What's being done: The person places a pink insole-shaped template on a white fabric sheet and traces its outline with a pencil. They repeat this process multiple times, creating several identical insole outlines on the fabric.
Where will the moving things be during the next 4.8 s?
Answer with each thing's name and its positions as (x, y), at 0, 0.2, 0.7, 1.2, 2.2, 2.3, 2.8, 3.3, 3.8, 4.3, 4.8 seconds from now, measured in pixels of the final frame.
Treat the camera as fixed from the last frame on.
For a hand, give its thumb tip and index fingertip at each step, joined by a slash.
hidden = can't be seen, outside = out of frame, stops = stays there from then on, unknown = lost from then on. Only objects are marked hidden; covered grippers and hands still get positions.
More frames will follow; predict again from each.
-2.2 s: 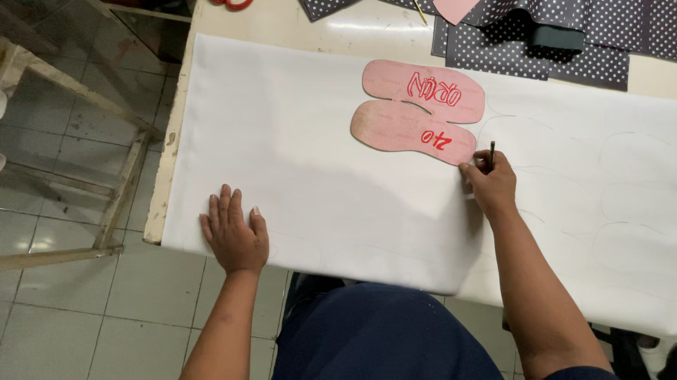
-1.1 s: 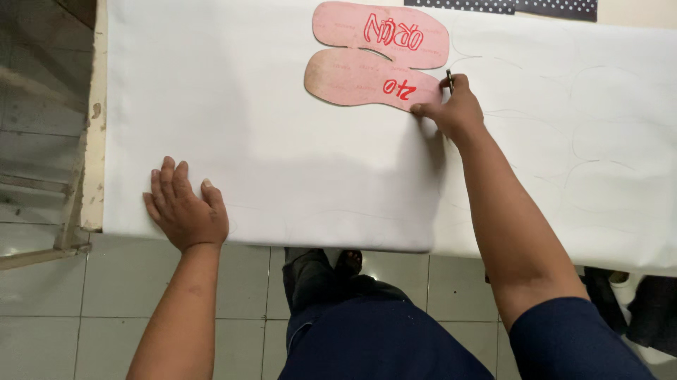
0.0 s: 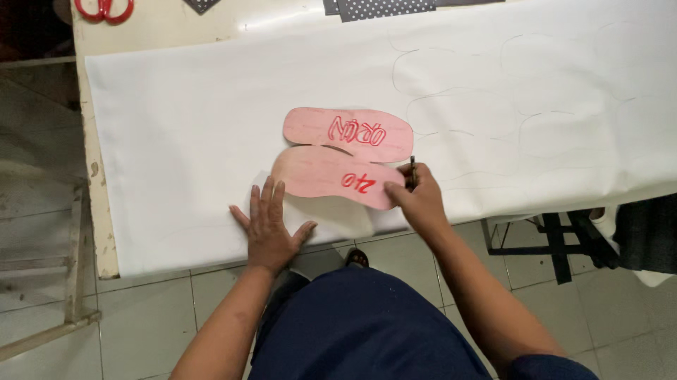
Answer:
pink double-insole template: (344, 155) (284, 175) (275, 170) (328, 161) (324, 159) (326, 159) (324, 159) (326, 160) (324, 159) stops
black pencil: (413, 173) (334, 230) (358, 193) (401, 184) (410, 189) (413, 189) (410, 193) (412, 195) (410, 195) (407, 191) (407, 190)
left hand: (310, 220)/(279, 182) (285, 200)/(265, 173) (297, 215)/(294, 207) (284, 219)/(259, 185) (278, 214)/(271, 189) (279, 214)/(273, 190) (278, 212)/(269, 191) (279, 213)/(271, 189) (277, 210)/(269, 189) (275, 209)/(266, 192) (274, 206)/(266, 189)
right hand: (382, 183)/(394, 169) (320, 252)/(315, 214) (331, 197)/(338, 187) (376, 184)/(385, 168) (386, 186)/(386, 184) (389, 185)/(388, 184) (389, 185)/(386, 180) stops

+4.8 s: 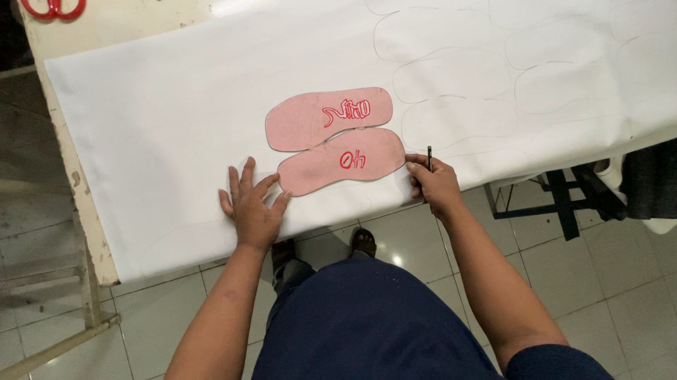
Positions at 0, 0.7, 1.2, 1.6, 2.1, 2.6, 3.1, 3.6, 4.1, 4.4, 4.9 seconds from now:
pink double-insole template: (334, 139) (333, 139) (332, 138) (336, 136) (356, 138) (352, 130) (341, 127) (334, 130) stops
black pencil: (429, 165) (416, 163) (418, 161) (418, 153) (436, 158) (421, 96) (404, 84) (306, 138) (266, 171) (270, 141) (292, 128)
left hand: (291, 196)/(281, 180) (289, 196)/(279, 179) (289, 195)/(278, 179) (293, 196)/(296, 180) (394, 193)/(396, 168) (392, 191)/(391, 162) (383, 190)/(382, 163) (377, 190)/(375, 165) (370, 191)/(361, 168) (372, 193)/(367, 164) (370, 195)/(369, 163)
right hand: (406, 162)/(403, 157) (393, 164)/(403, 157) (394, 161)/(402, 156) (399, 160)/(409, 152) (422, 163)/(425, 146) (399, 104)/(407, 82) (380, 107)/(390, 78) (299, 145)/(305, 144) (258, 181)/(271, 174) (262, 152)/(270, 150) (286, 136)/(295, 132)

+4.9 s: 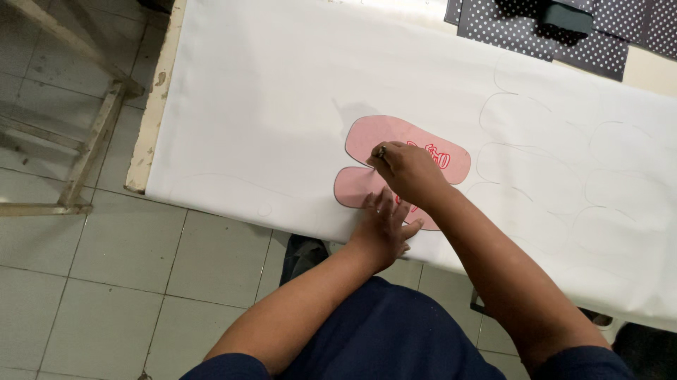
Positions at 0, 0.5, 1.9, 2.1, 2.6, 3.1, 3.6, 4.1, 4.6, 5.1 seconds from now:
pink double-insole template: (403, 172) (404, 168) (415, 164) (416, 163) (413, 155) (408, 158) (409, 159) (412, 164) (423, 186) (413, 173)
black pencil: (379, 156) (378, 95) (495, 227) (472, 230) (371, 200) (461, 196) (437, 155) (450, 167) (497, 229) (481, 235)
left hand: (406, 249)/(421, 221) (405, 244)/(422, 214) (432, 208)/(420, 202) (441, 179)/(432, 182) (444, 144)/(420, 179) (405, 197)/(407, 187) (397, 206)/(409, 183) (399, 208)/(414, 190) (390, 235)/(413, 216) (349, 201)/(352, 177)
right hand: (370, 161)/(377, 161) (365, 95)/(369, 100) (486, 225)/(488, 222) (460, 230)/(464, 224) (361, 205)/(364, 196) (451, 186)/(446, 190) (434, 150)/(428, 152) (442, 161)/(438, 163) (478, 226)/(476, 223) (457, 216)/(464, 213)

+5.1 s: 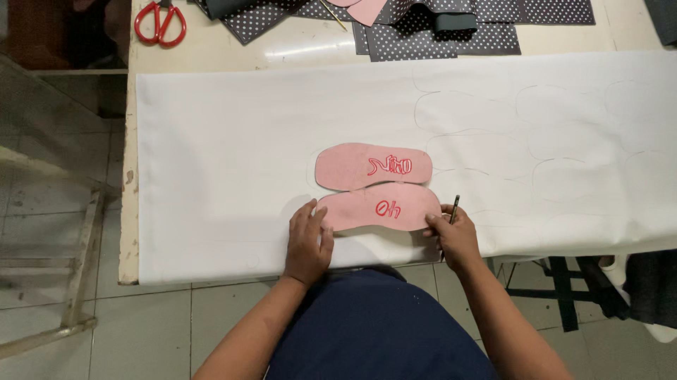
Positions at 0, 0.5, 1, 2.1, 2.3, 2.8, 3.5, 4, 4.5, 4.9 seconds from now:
pink double-insole template: (376, 187) (356, 88) (357, 68) (360, 69) (359, 68) (359, 65) (359, 56) (360, 57) (364, 55) (371, 38)
black pencil: (452, 220) (422, 106) (422, 92) (427, 94) (428, 94) (427, 91) (429, 75) (430, 80) (436, 80) (458, 53)
left hand: (330, 229)/(325, 207) (316, 133)/(296, 105) (315, 108)/(304, 88) (316, 106)/(307, 88) (317, 105)/(308, 89) (314, 99)/(307, 86) (320, 64)/(314, 42) (321, 66)/(314, 43) (340, 79)/(322, 40) (313, 35)/(316, 36)
right hand: (426, 210)/(432, 206) (399, 105)/(414, 102) (402, 93)/(412, 97) (409, 103)/(414, 94) (409, 103)/(414, 91) (408, 100)/(413, 88) (411, 77)/(414, 83) (412, 74)/(414, 78) (420, 73)/(421, 74) (468, 27)/(444, 31)

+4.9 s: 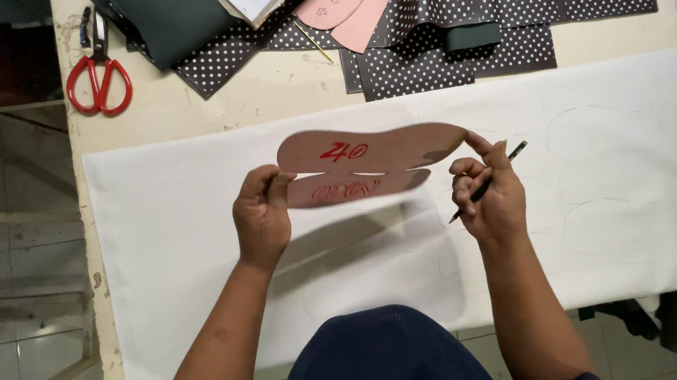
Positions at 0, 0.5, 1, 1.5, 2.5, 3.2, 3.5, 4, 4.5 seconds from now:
pink double-insole template: (366, 169) (353, 195) (344, 161) (345, 155) (353, 150) (332, 160) (349, 162) (352, 160) (350, 156)
black pencil: (488, 182) (440, 203) (434, 174) (437, 178) (447, 183) (437, 173) (430, 186) (443, 178) (436, 176)
left hand: (287, 179)/(291, 174) (304, 188)/(282, 160) (298, 160)/(271, 132) (305, 211)/(282, 169) (313, 212)/(302, 181) (302, 188)/(300, 178) (319, 202)/(315, 193) (309, 220)/(289, 186) (303, 210)/(286, 183)
right hand: (503, 150)/(467, 143) (411, 213)/(422, 215) (408, 178)/(417, 173) (412, 178)/(417, 174) (420, 175)/(430, 161) (417, 176)/(421, 184) (405, 193)/(414, 189) (413, 181)/(425, 179) (411, 183)/(423, 180)

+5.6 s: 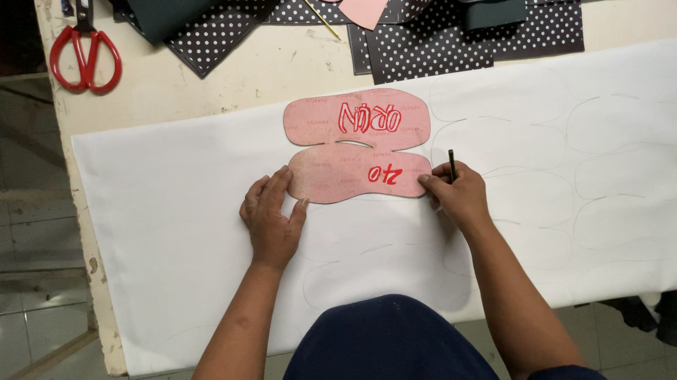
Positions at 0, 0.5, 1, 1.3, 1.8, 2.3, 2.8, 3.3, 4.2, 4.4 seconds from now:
pink double-insole template: (359, 146) (358, 146) (357, 143) (359, 142) (358, 134) (356, 131) (354, 140) (350, 174) (351, 199) (351, 199)
black pencil: (452, 169) (449, 170) (450, 179) (456, 174) (456, 169) (454, 169) (445, 182) (476, 251) (474, 281) (474, 278)
left hand: (306, 203)/(289, 172) (304, 201)/(287, 172) (301, 198)/(288, 170) (299, 201)/(290, 171) (298, 196)/(293, 173) (299, 187)/(288, 162) (296, 198)/(293, 180) (303, 228)/(286, 204) (309, 257)/(297, 230) (316, 264)/(294, 227)
right hand: (423, 177)/(433, 177) (421, 179)/(431, 181) (424, 187)/(431, 175) (430, 178)/(431, 174) (431, 170)/(431, 168) (428, 173)/(431, 165) (421, 188)/(429, 173) (469, 247)/(475, 237) (468, 271)/(474, 264) (468, 271)/(475, 264)

